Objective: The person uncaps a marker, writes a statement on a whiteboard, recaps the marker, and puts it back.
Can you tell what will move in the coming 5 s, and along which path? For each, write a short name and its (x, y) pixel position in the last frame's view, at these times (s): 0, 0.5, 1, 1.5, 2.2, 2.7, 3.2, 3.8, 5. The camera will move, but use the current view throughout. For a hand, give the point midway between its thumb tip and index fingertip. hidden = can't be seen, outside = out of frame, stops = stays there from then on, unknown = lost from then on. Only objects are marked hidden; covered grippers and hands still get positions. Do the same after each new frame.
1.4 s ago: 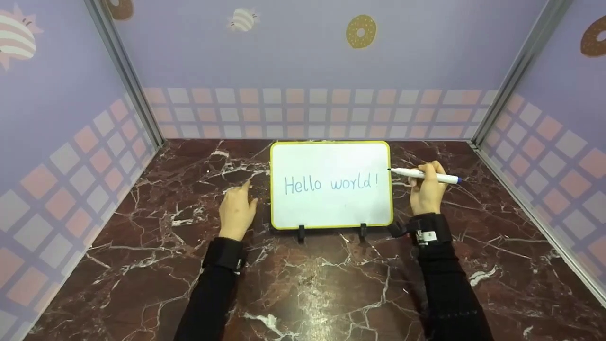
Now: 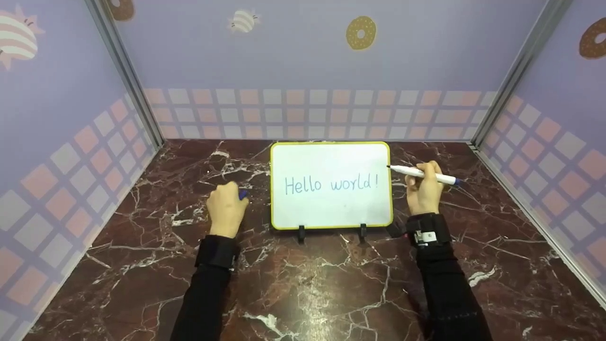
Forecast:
white whiteboard marker: (423, 174) (375, 181) (354, 190) (349, 192) (346, 195) (342, 191) (332, 188) (330, 190) (416, 200)
blue marker cap: (242, 194) (293, 185) (309, 193) (315, 194) (313, 196) (310, 193) (305, 191) (306, 191) (409, 181)
left hand: (240, 192) (292, 181) (309, 189) (315, 192) (315, 193) (311, 190) (305, 188) (306, 187) (245, 167)
right hand: (417, 166) (368, 171) (346, 181) (340, 183) (334, 186) (334, 175) (322, 185) (323, 185) (412, 189)

